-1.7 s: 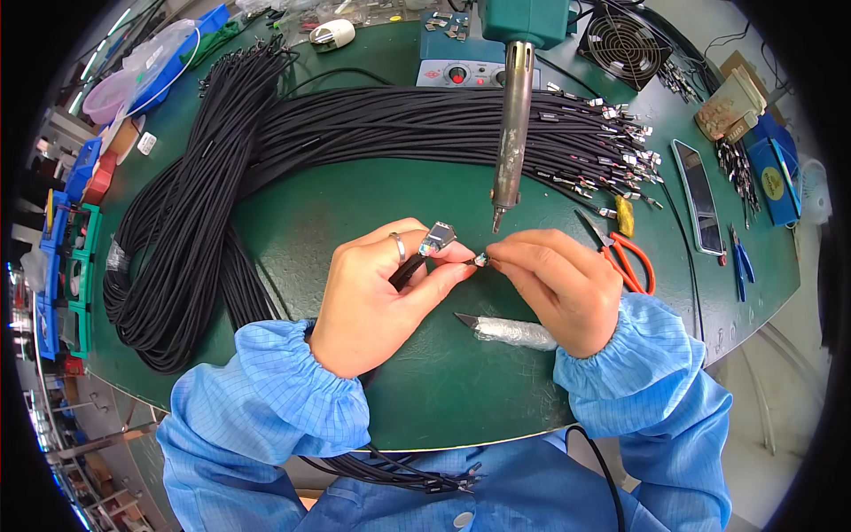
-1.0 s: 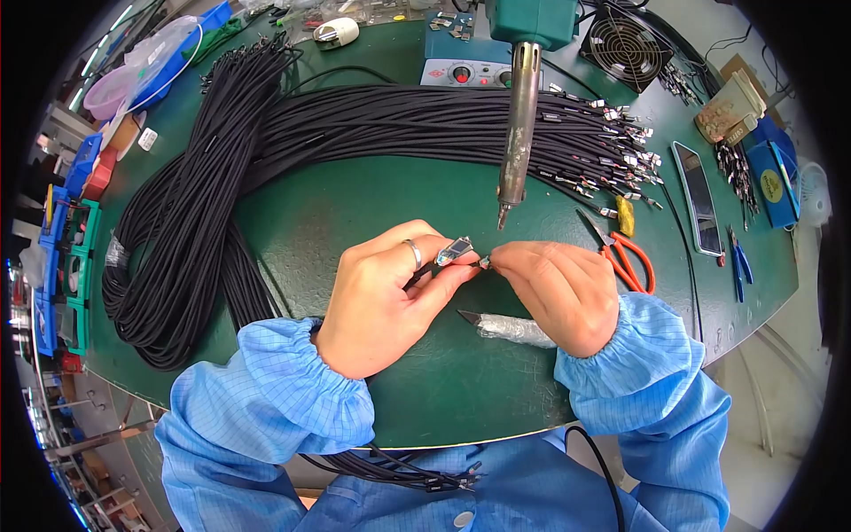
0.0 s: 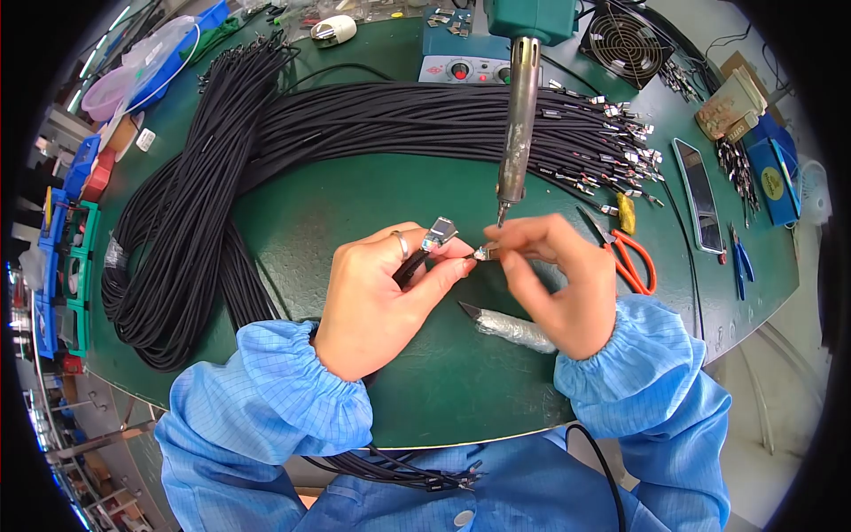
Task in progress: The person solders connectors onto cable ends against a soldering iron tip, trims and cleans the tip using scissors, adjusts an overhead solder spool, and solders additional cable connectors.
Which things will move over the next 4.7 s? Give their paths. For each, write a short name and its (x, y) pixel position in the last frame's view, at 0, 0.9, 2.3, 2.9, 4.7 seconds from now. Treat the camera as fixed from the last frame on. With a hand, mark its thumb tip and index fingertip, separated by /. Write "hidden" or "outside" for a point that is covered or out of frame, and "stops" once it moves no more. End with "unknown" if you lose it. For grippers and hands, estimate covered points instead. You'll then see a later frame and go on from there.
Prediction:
black cable with metal connector: (480, 254) (489, 256) (488, 253) (493, 247) (503, 231)
small bunch of black cables with connectors: (416, 259) (449, 333) (449, 332) (458, 322) (460, 302)
left hand: (456, 275)/(459, 262) (431, 284)/(462, 265) (431, 284)/(464, 263) (438, 279)/(466, 258) (437, 267)/(478, 240)
right hand: (505, 269)/(506, 254) (505, 271)/(506, 270) (503, 267)/(505, 266) (509, 260)/(506, 261) (522, 242)/(513, 243)

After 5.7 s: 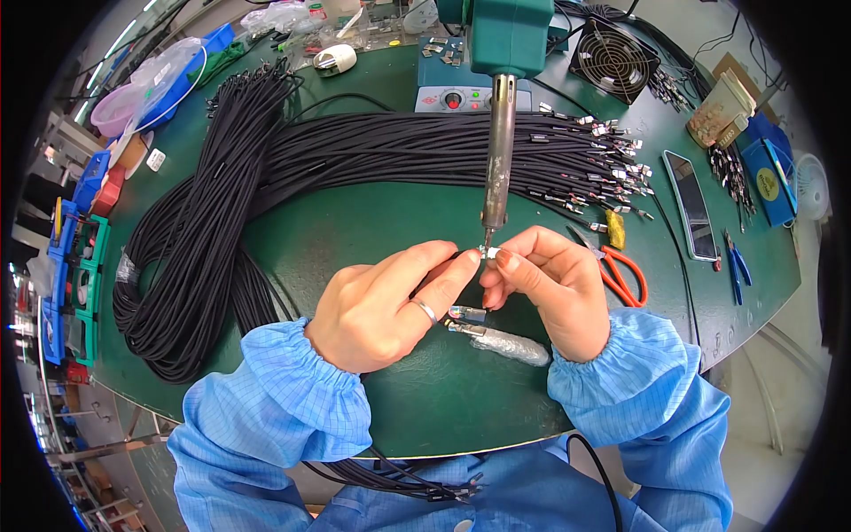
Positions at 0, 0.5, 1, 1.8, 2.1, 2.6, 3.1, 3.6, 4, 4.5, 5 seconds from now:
black cable with metal connector: (488, 251) (489, 253) (489, 253) (479, 258) (479, 263) (480, 270) (481, 263) (480, 270) stops
small bunch of black cables with connectors: (451, 319) (451, 322) (452, 321) (431, 313) (429, 305) (440, 320) (430, 319) (439, 334) (444, 338) (444, 336) (441, 325)
left hand: (428, 287)/(466, 261) (429, 291)/(466, 263) (427, 290)/(467, 262) (437, 281)/(457, 262) (436, 291)/(459, 270) (440, 292)/(459, 279) (437, 293)/(457, 272) (440, 298)/(458, 279) (443, 300)/(457, 281) (444, 300)/(451, 282) (446, 298)/(460, 282)

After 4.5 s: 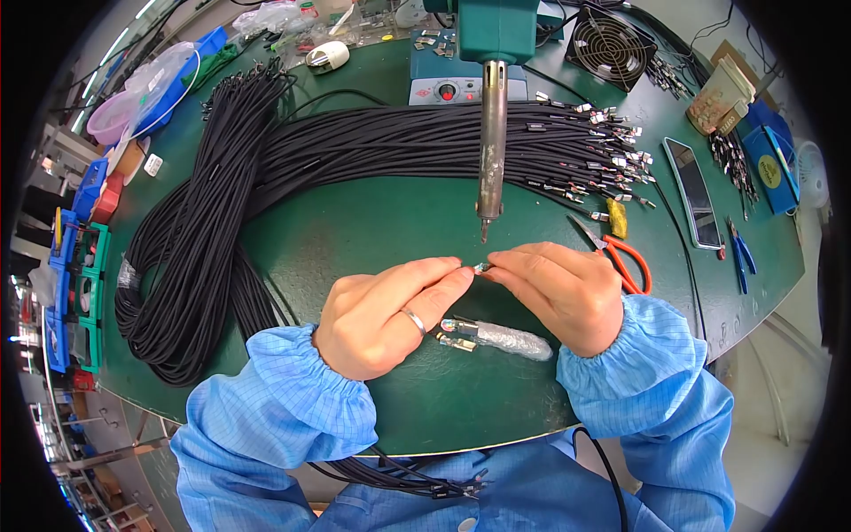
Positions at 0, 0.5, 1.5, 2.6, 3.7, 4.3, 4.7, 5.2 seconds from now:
right hand: (503, 274)/(504, 261) (503, 273)/(503, 259) (502, 270)/(498, 258) (502, 265)/(497, 259) (504, 259)/(495, 256) (494, 259)/(484, 260) (490, 267)/(484, 272) (494, 265)/(487, 270)

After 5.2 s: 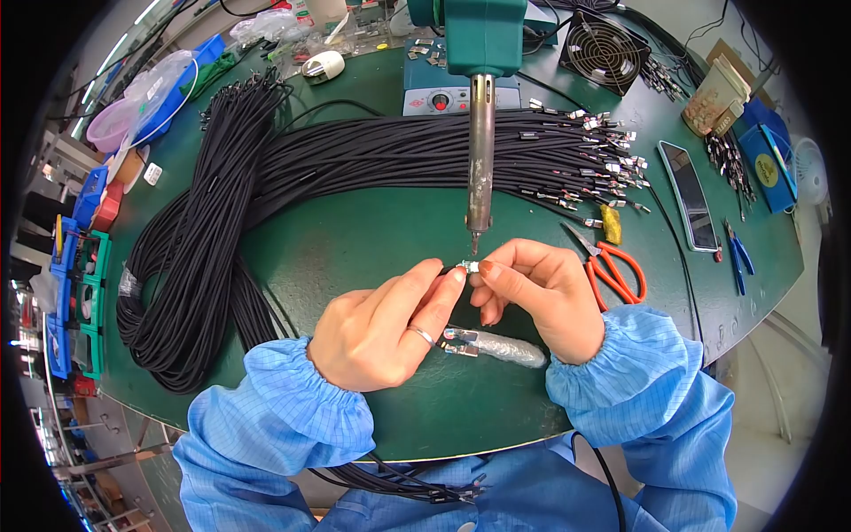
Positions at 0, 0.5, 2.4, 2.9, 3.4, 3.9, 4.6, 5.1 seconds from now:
small bunch of black cables with connectors: (445, 340) (443, 337) (447, 324) (453, 333) (454, 331) stops
right hand: (485, 275)/(479, 280) (492, 268)/(479, 275) (499, 260)/(484, 269) stops

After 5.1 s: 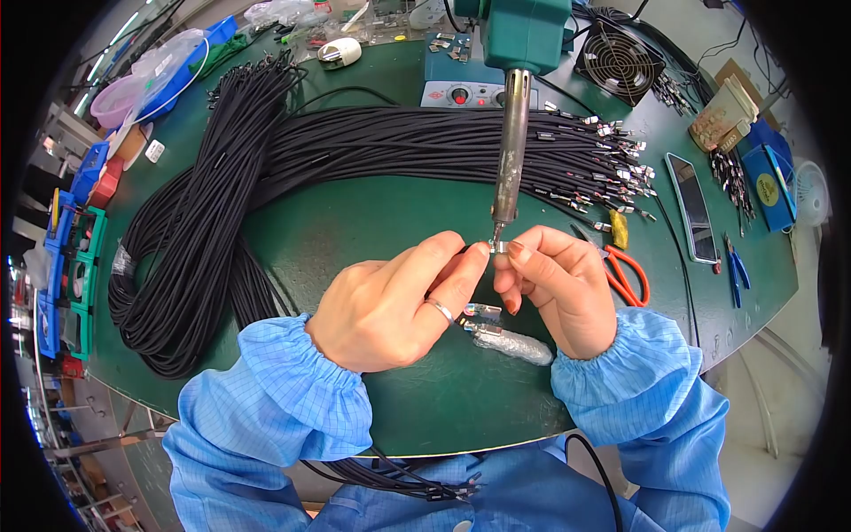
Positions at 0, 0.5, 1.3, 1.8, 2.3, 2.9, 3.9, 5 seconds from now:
black cable with metal connector: (496, 246) (486, 252) (483, 260) (482, 258) (482, 257) (483, 255) (487, 258) (498, 252)
small bunch of black cables with connectors: (465, 318) (417, 273) (416, 264) (416, 262) (416, 262) (413, 266) (451, 300) (468, 305)
left hand: (437, 281)/(473, 255) (457, 284)/(462, 258) (469, 285)/(461, 271) (469, 285)/(459, 268) (469, 285)/(460, 271) (460, 277)/(465, 254) (438, 284)/(466, 261) (437, 277)/(477, 256)

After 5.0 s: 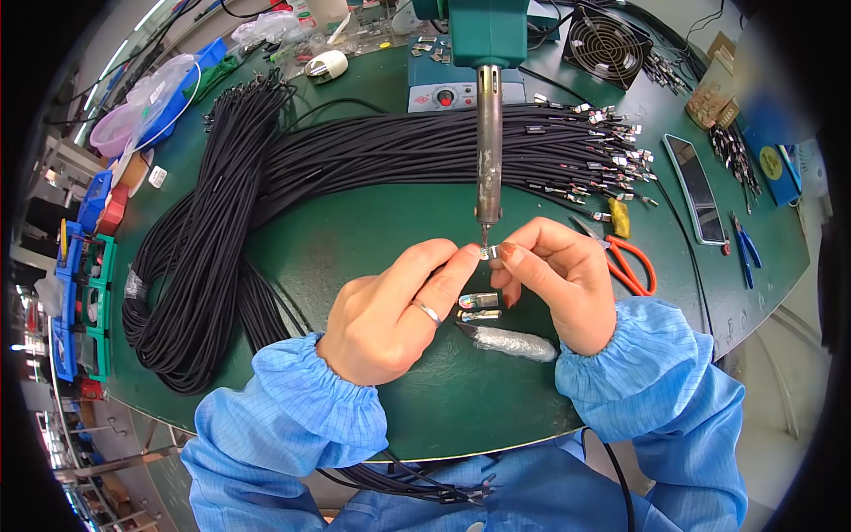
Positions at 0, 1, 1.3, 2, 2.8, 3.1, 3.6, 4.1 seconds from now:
black cable with metal connector: (488, 253) (483, 254) (481, 269) (480, 265) (467, 255) (471, 257) stops
small bunch of black cables with connectors: (461, 309) (454, 303) (421, 277) (419, 270) (412, 267) (418, 271) (418, 268) (406, 251)
left hand: (430, 283)/(466, 259) (433, 282)/(461, 261) (463, 290)/(463, 269) (465, 285)/(467, 275) (453, 276)/(456, 258) (462, 280)/(456, 265) (461, 278)/(455, 263) (453, 254)/(451, 260)

